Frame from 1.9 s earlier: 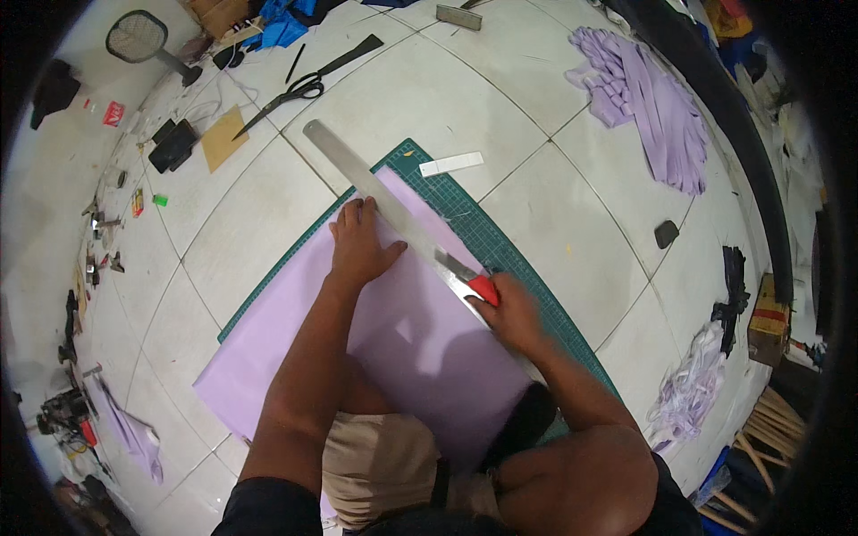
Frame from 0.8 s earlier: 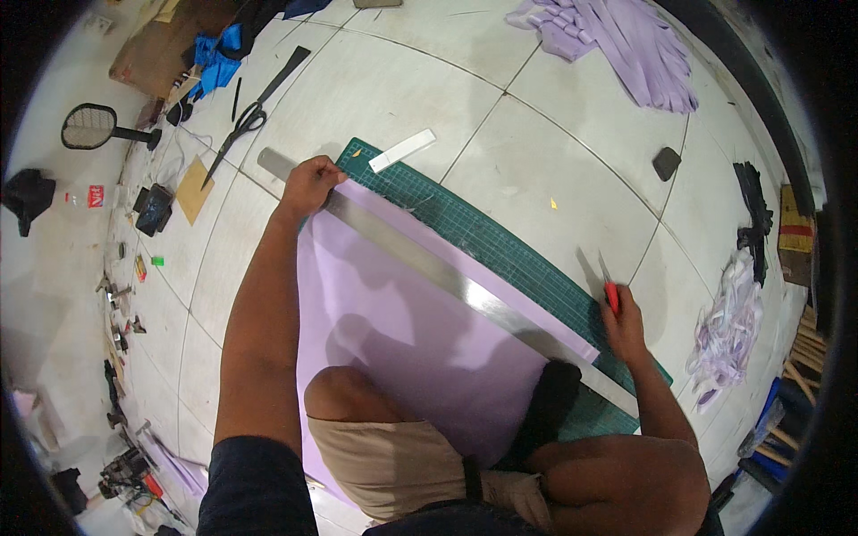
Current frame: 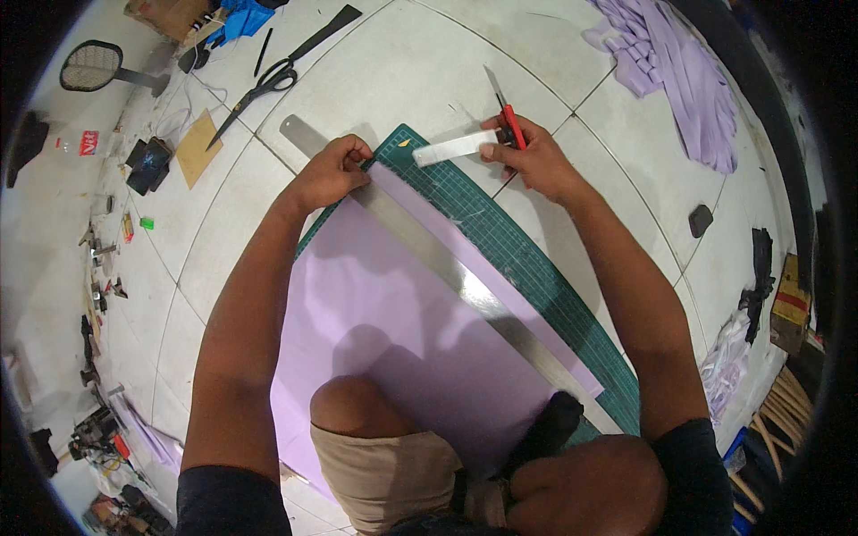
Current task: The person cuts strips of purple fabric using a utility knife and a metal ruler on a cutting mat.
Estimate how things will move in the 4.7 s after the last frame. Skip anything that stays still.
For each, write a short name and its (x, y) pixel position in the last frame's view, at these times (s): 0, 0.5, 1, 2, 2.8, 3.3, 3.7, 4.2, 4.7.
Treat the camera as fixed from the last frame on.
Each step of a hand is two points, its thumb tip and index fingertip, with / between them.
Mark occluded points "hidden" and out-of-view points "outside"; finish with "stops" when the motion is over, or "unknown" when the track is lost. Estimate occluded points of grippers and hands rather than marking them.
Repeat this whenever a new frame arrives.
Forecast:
red utility knife: (509, 119) (463, 125) (467, 126) (568, 182) (605, 391) (594, 403) (603, 399) stops
long metal ruler: (442, 264) (455, 261) (460, 258) (456, 262) (467, 252) (463, 267) (463, 265) (467, 270) (481, 293)
small white measuring strip: (454, 147) (422, 169) (424, 168) (510, 168) (540, 180) stops
left hand: (369, 177)/(370, 161) (385, 167)/(381, 163) (386, 164)/(382, 164) (383, 172)/(379, 151) (390, 246)/(358, 201) (388, 243)/(357, 198) (386, 240)/(357, 189) (407, 251)/(355, 188) (403, 246)/(355, 188)
right hand: (482, 150)/(484, 131) (440, 150)/(453, 137) (442, 151)/(454, 138) (544, 184)/(555, 174) (585, 412)/(609, 396) (578, 417)/(599, 402) stops

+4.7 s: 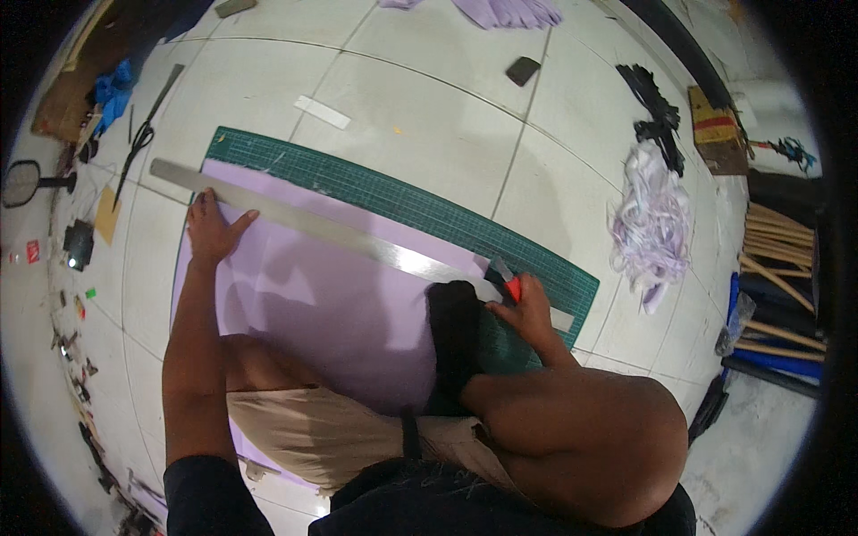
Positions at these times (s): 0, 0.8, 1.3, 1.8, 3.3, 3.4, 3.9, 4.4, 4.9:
red utility knife: (511, 283) (513, 276) (450, 139) (356, 109) (249, 109) (250, 109) (443, 120) (520, 209) (513, 214)
small white measuring strip: (322, 111) (322, 111) (322, 111) (320, 123) (231, 152) (231, 152) (400, 170) (491, 242) (488, 242)
left hand: (253, 217)/(206, 190) (256, 216)/(204, 188) (262, 224)/(207, 195) (273, 223)/(213, 193) (275, 221)/(215, 194) (275, 221)/(215, 194) (263, 215)/(209, 186) (257, 218)/(207, 189) (253, 219)/(203, 187)
right hand: (491, 307)/(514, 284) (491, 303)/(517, 282) (444, 158)/(457, 151) (346, 133)/(363, 110) (239, 136)/(251, 121) (239, 136)/(251, 122) (419, 143)/(428, 129) (501, 224)/(504, 213) (497, 228)/(497, 214)

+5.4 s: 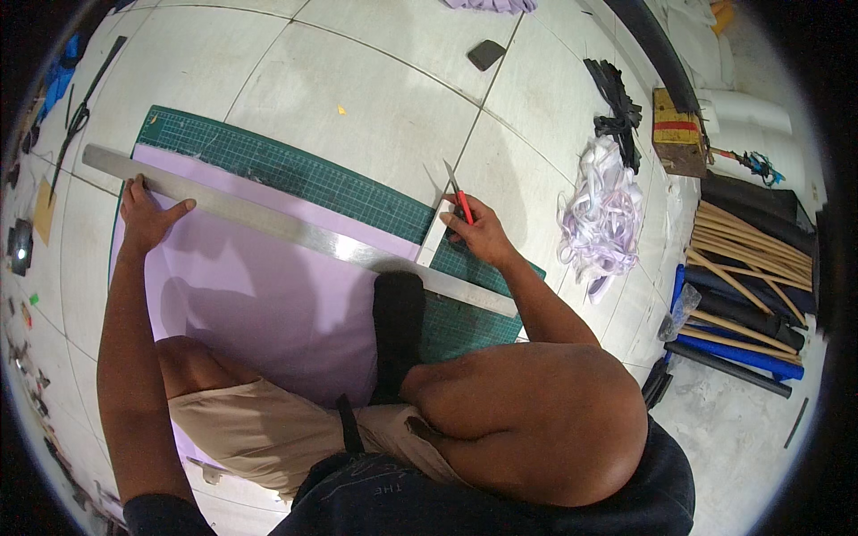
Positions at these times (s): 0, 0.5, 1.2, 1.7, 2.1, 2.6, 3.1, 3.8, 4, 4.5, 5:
red utility knife: (463, 202) (465, 203) (227, 148) (156, 166) (152, 166) (195, 176) (379, 244) (488, 264) (302, 168) (158, 167) (157, 165)
small white measuring strip: (434, 233) (436, 236) (454, 174) stops
left hand: (186, 207)/(135, 176) (190, 211)/(136, 179) (177, 197)/(136, 171) (168, 196)/(126, 158) (165, 194)/(135, 144) (164, 191)/(148, 146) (158, 188)/(146, 141) (156, 192)/(134, 143) (164, 194)/(132, 143) (165, 195)/(133, 144) (165, 194)/(150, 146)
right hand: (444, 217)/(445, 201) (447, 219)/(447, 202) (245, 168)/(247, 150) (176, 176)/(179, 165) (168, 177)/(174, 168) (214, 190)/(218, 175) (402, 258)/(405, 249) (505, 275)/(501, 259) (324, 191)/(329, 175) (176, 181)/(182, 170) (177, 174)/(181, 163)

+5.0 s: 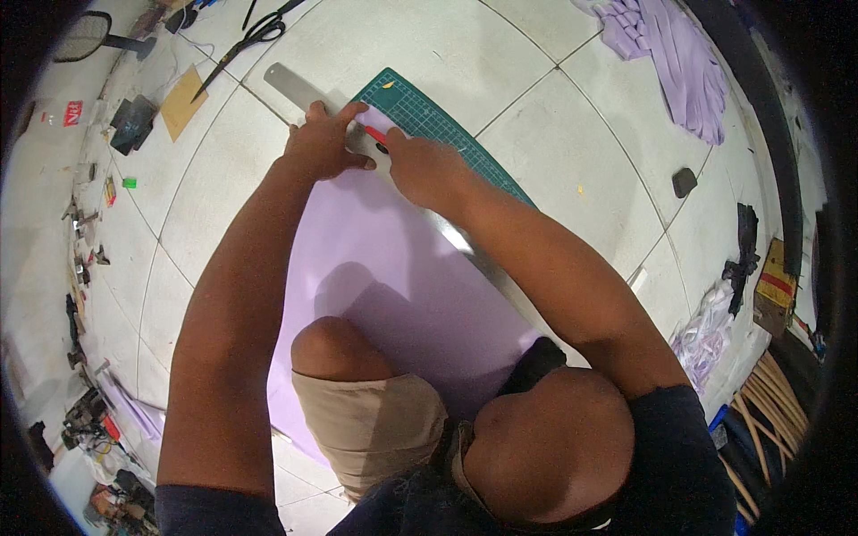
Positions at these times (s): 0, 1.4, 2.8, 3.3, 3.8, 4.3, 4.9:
red utility knife: (377, 137) (527, 255) (390, 147) (553, 319) (608, 367) (425, 178) (377, 137)
left hand: (367, 168)/(363, 107) (360, 164)/(343, 99) (369, 170)/(365, 104) (347, 157)/(353, 97) (344, 160)/(331, 92) (361, 174)/(326, 115) (363, 175)/(349, 102)
right hand: (402, 161)/(405, 150) (539, 283)/(547, 267) (418, 168)/(416, 156) (570, 338)/(569, 325) (620, 382)/(620, 371) (444, 203)/(455, 196) (398, 159)/(403, 153)

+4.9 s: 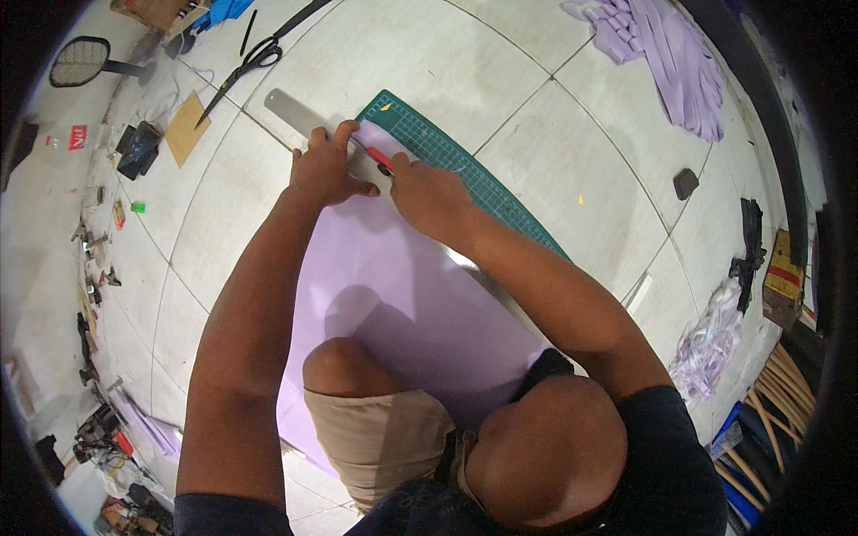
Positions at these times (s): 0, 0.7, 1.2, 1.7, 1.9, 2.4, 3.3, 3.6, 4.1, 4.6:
red utility knife: (379, 159) (459, 224) (601, 376) (608, 306) (528, 268) (393, 188) (419, 193) (511, 283) (613, 386) (532, 228)
long purple fabric strip: hidden (481, 238) (481, 238) (481, 238) (468, 239) (424, 185) (436, 184) (465, 224) (483, 247) (497, 213)
left hand: (368, 197)/(351, 125) (367, 190)/(356, 124) (349, 179)/(344, 117) (373, 144)/(337, 134) (360, 149)/(331, 134) (359, 137)/(342, 133) (365, 130)/(352, 120) (357, 119)/(345, 113) (353, 105)/(345, 106) (408, 42)/(410, 45)
right hand: (401, 180)/(406, 174) (484, 245)/(479, 228) (614, 392)/(613, 383) (610, 329)/(617, 316) (535, 289)/(542, 278) (416, 213)/(426, 202) (444, 218)/(442, 204) (533, 306)/(530, 286) (623, 398)/(625, 389) (503, 261)/(535, 212)

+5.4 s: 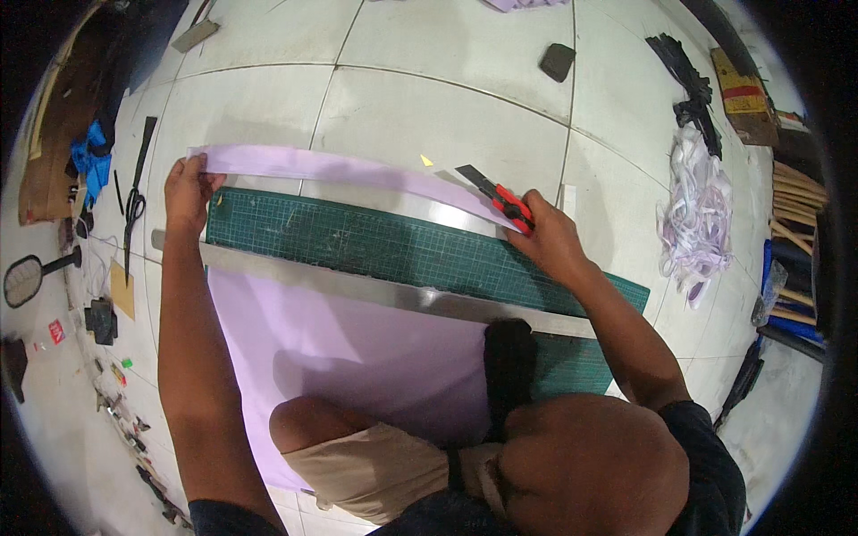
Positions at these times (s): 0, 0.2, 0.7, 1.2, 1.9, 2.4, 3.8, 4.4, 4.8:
red utility knife: (505, 202) (520, 209) (557, 322) (553, 312) (552, 317) (560, 311) (589, 98) (614, 92) (590, 112)
long metal ruler: (385, 292) (385, 292) (385, 281) (375, 271) (369, 278) (385, 283) (379, 336) stops
left hand: (203, 156)/(205, 159) (219, 163)/(194, 170) (278, 291)/(233, 274) (277, 292)/(232, 264) (283, 285)/(228, 256) (282, 284)/(223, 262) (276, 318)/(222, 282) stops
right hand: (510, 238)/(525, 213) (513, 231)/(534, 205) (548, 338)/(564, 317) (542, 338)/(554, 310) (544, 338)/(560, 320) (540, 339)/(565, 316) (598, 105)/(595, 116) (618, 96)/(617, 105) (600, 119)/(596, 96)

